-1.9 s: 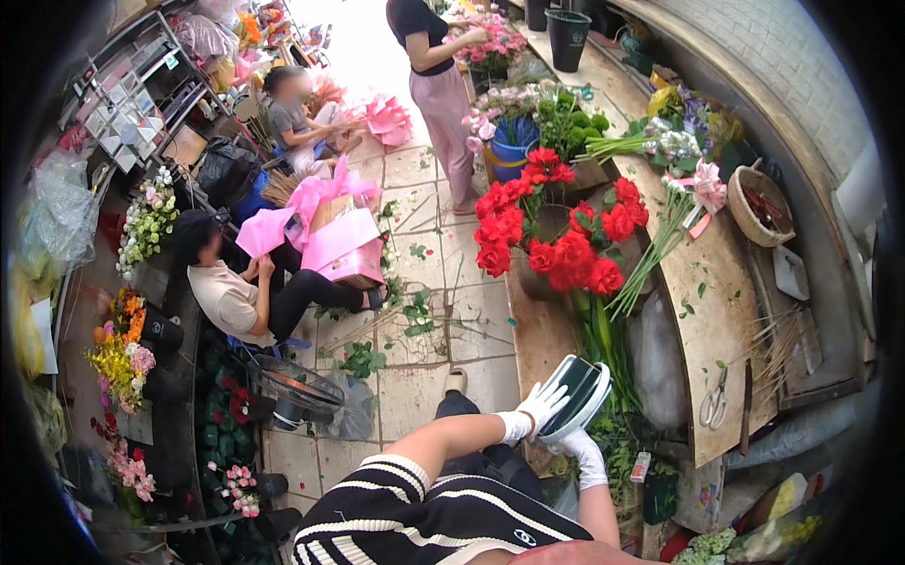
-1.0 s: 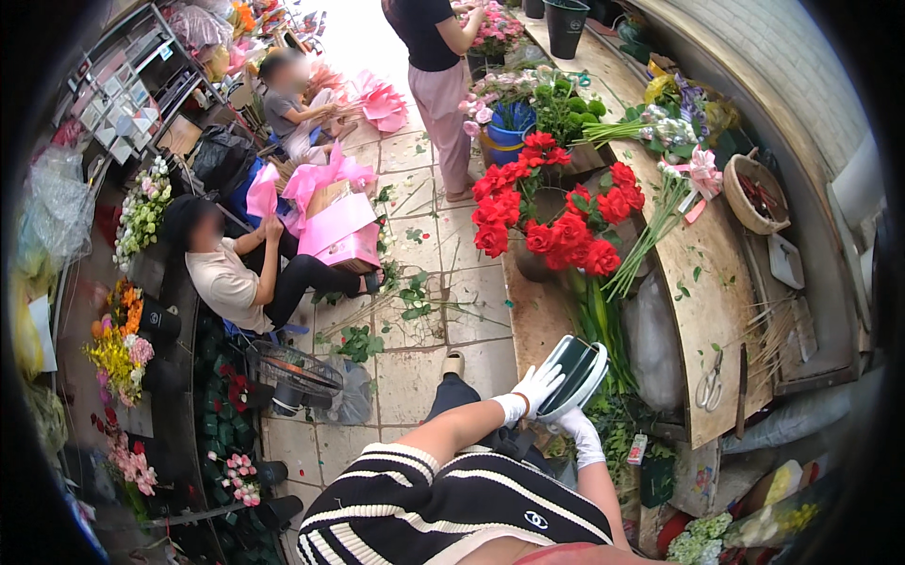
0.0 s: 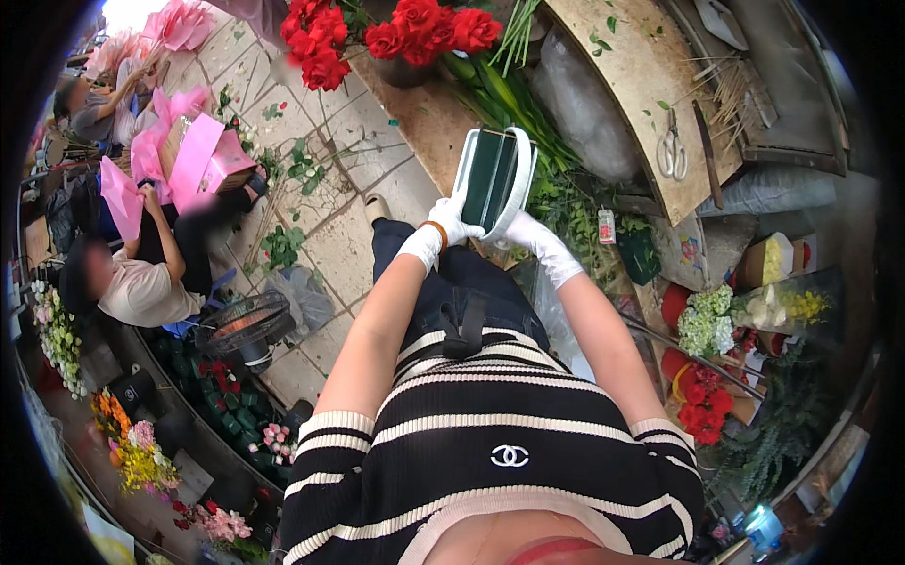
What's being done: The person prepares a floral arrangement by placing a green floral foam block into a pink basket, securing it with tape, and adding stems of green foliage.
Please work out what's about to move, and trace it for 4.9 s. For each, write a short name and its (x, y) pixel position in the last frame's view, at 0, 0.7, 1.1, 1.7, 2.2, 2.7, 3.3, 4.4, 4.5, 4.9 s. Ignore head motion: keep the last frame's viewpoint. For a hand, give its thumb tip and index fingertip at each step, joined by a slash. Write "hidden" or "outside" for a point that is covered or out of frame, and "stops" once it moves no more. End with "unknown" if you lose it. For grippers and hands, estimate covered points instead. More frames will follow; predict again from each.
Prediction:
small roll of clear tape: hidden (554, 127) (532, 123) (502, 138) (487, 104) (485, 228) (461, 301) (554, 169) (547, 144) (524, 119)
left hand: (480, 235)/(468, 186) (481, 241)/(464, 190) (480, 247)/(465, 194) (479, 252)/(465, 196) (468, 240)/(474, 186) (468, 211)/(482, 182) (468, 216)/(483, 181) (463, 211)/(481, 184) (463, 214)/(479, 187) (458, 223)/(478, 194)
right hand: (482, 229)/(485, 225) (545, 119)/(548, 118) (519, 118)/(523, 119) (492, 138)/(497, 135) (482, 111)/(488, 107) (475, 224)/(484, 225) (464, 288)/(471, 290) (552, 157)/(554, 151) (544, 131)/(546, 128) (515, 110)/(516, 111)

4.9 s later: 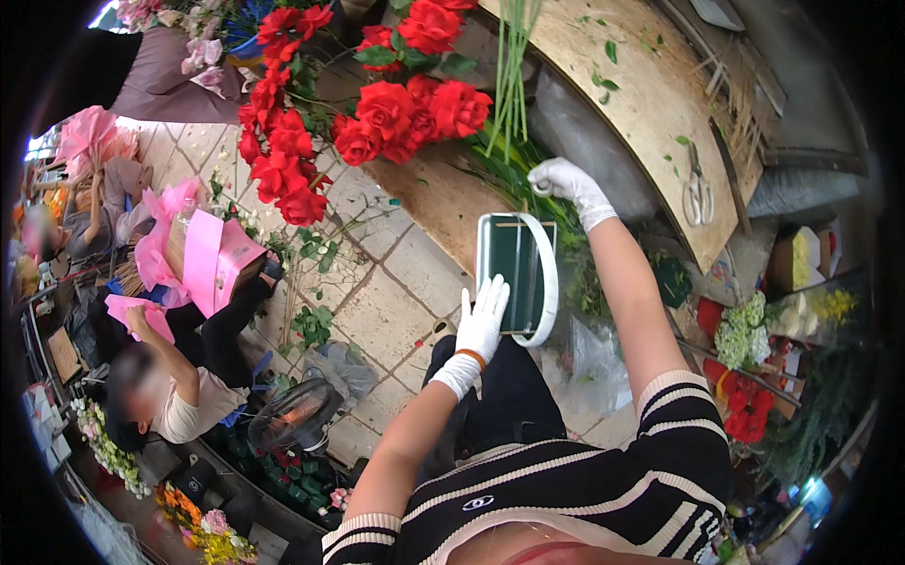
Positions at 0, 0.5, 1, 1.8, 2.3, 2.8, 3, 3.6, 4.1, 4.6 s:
pink basket with white handle and green floral foam: (515, 275) (519, 273) (518, 262) (516, 256) (512, 263) (520, 267) (517, 273) (524, 272) (524, 263) (527, 260)
small roll of clear tape: (540, 186) (510, 202) (529, 236) (505, 385) (542, 347) (588, 239) (552, 182) (524, 206) (530, 220) (540, 246)
left hand: (490, 318)/(506, 286) (496, 316)/(506, 285) (494, 308)/(507, 274) (501, 315)/(507, 272) (488, 306)/(503, 276) (493, 309)/(509, 279) (491, 314)/(506, 282) (499, 314)/(510, 285) (500, 308)/(509, 279) (504, 299)/(515, 272)
right hand: (529, 178)/(530, 179) (505, 212)/(507, 206) (520, 247)/(528, 239) (506, 368)/(509, 372) (541, 338)/(539, 333) (584, 224)/(585, 214) (542, 170)/(545, 165) (524, 217)/(525, 212) (519, 198)/(516, 197) (527, 248)/(530, 243)

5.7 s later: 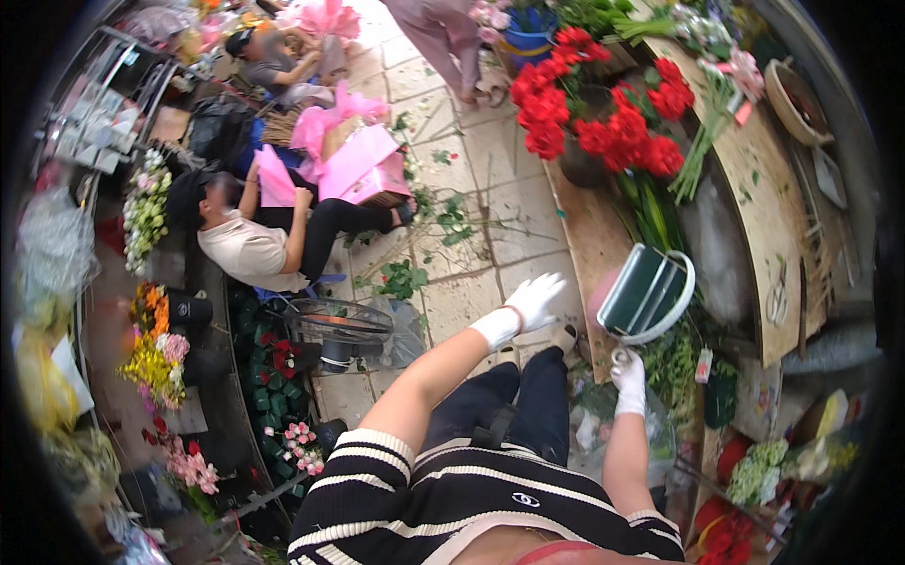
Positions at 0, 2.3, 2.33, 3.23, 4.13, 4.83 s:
small roll of clear tape: (621, 359) (665, 251) (666, 250) (677, 243) stops
metal scissors: (776, 297) (776, 297) (776, 297) (772, 293) (683, 281) (683, 272)
left hand: (552, 320)/(563, 280) (648, 325)/(642, 325) (647, 325)/(642, 324) (673, 260)/(675, 251) (674, 237)/(676, 233) (676, 241)/(678, 237)
right hand: (626, 347)/(622, 348) (666, 258)/(663, 254) (667, 254)/(664, 249) (761, 308)/(777, 304) (676, 284)/(688, 286) (676, 278)/(685, 281)

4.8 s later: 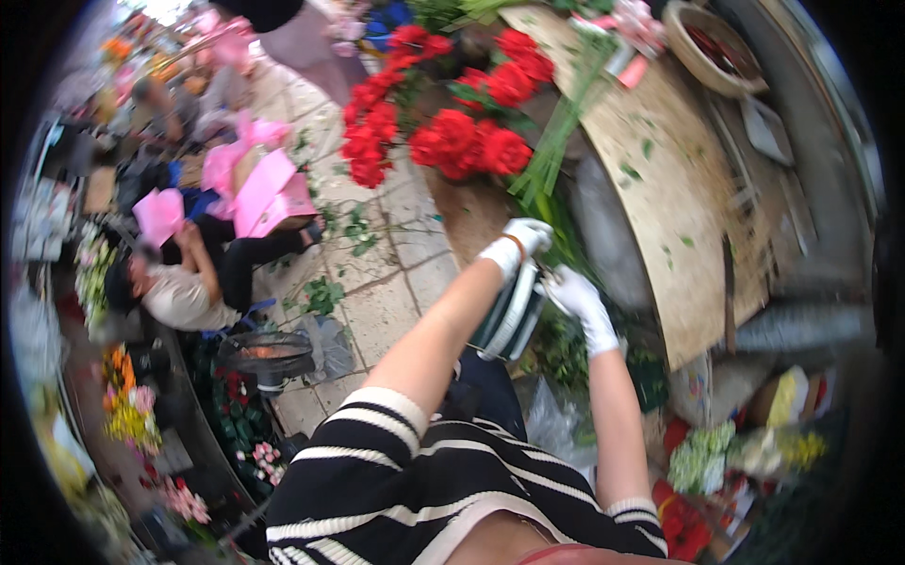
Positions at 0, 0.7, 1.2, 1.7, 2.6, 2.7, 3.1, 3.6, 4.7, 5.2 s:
pink basket with white handle and green floral foam: (509, 311) (509, 311) (509, 311) (509, 311) (509, 311) (509, 311) (501, 306) (499, 311) (746, 284) (738, 244)
small roll of clear tape: (543, 240) (544, 235) (539, 231) (506, 243) hidden hidden hidden hidden hidden hidden
metal scissors: (549, 275) (549, 281) (545, 273) (550, 264) (538, 306) (537, 311) (530, 332) (531, 313) hidden (863, 197)
left hand: (546, 237)/(550, 231) (550, 237)/(554, 230) (544, 231)/(547, 222) (502, 239)/(507, 228) (349, 329)/(348, 324) (353, 311)/(353, 306) (386, 286)/(387, 276) (394, 291)/(396, 283) (373, 308)/(378, 309) (388, 288)/(392, 284)
right hand: (536, 286)/(557, 282) (540, 284)/(556, 277) (533, 279)/(551, 279) (539, 265)/(558, 263) (542, 237)/(555, 245) (551, 237)/(562, 241) (531, 330)/(544, 315) (507, 318)/(526, 302) unknown

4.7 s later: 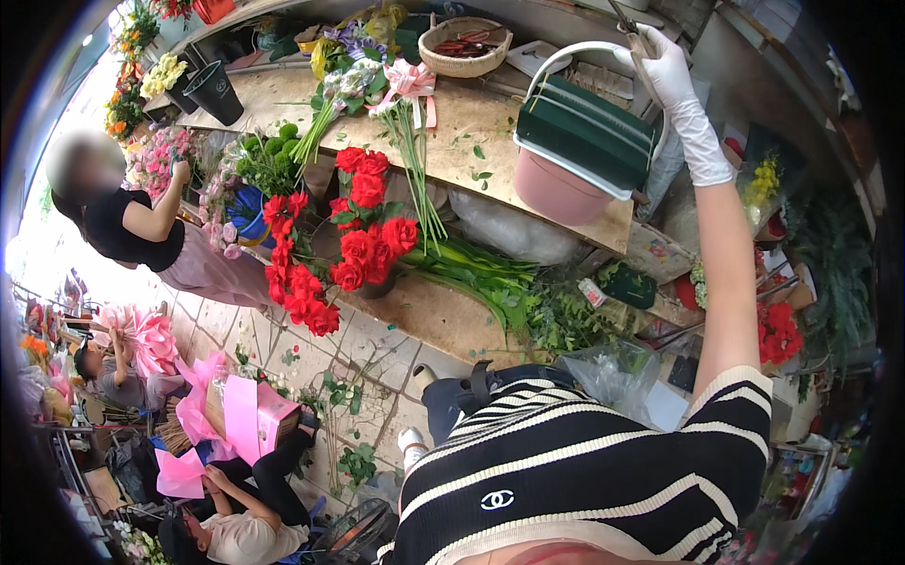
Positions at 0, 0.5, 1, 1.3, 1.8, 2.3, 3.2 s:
pink basket with white handle and green floral foam: (583, 153) (568, 142) (579, 120) (577, 110) (570, 105) (574, 138) (580, 144)
small roll of clear tape: hidden hidden (438, 323) (421, 158) (479, 122) hidden hidden
metal scissors: (633, 40) (604, 30) (607, 40) (605, 35) (599, 34) (694, 179) (620, 206)
left hand: (405, 425)/(410, 424) (403, 394)/(404, 390) (430, 321)/(434, 313) (424, 149)/(429, 150) (489, 117)/(486, 105) (533, 173)/(513, 130) (548, 182)/(517, 132)
right hand: (615, 48)/(623, 27) (608, 38)/(612, 16) (613, 47)/(611, 20) (615, 50)/(611, 23) (617, 52)/(613, 25) (685, 158)/(701, 156) (604, 198)/(623, 191)

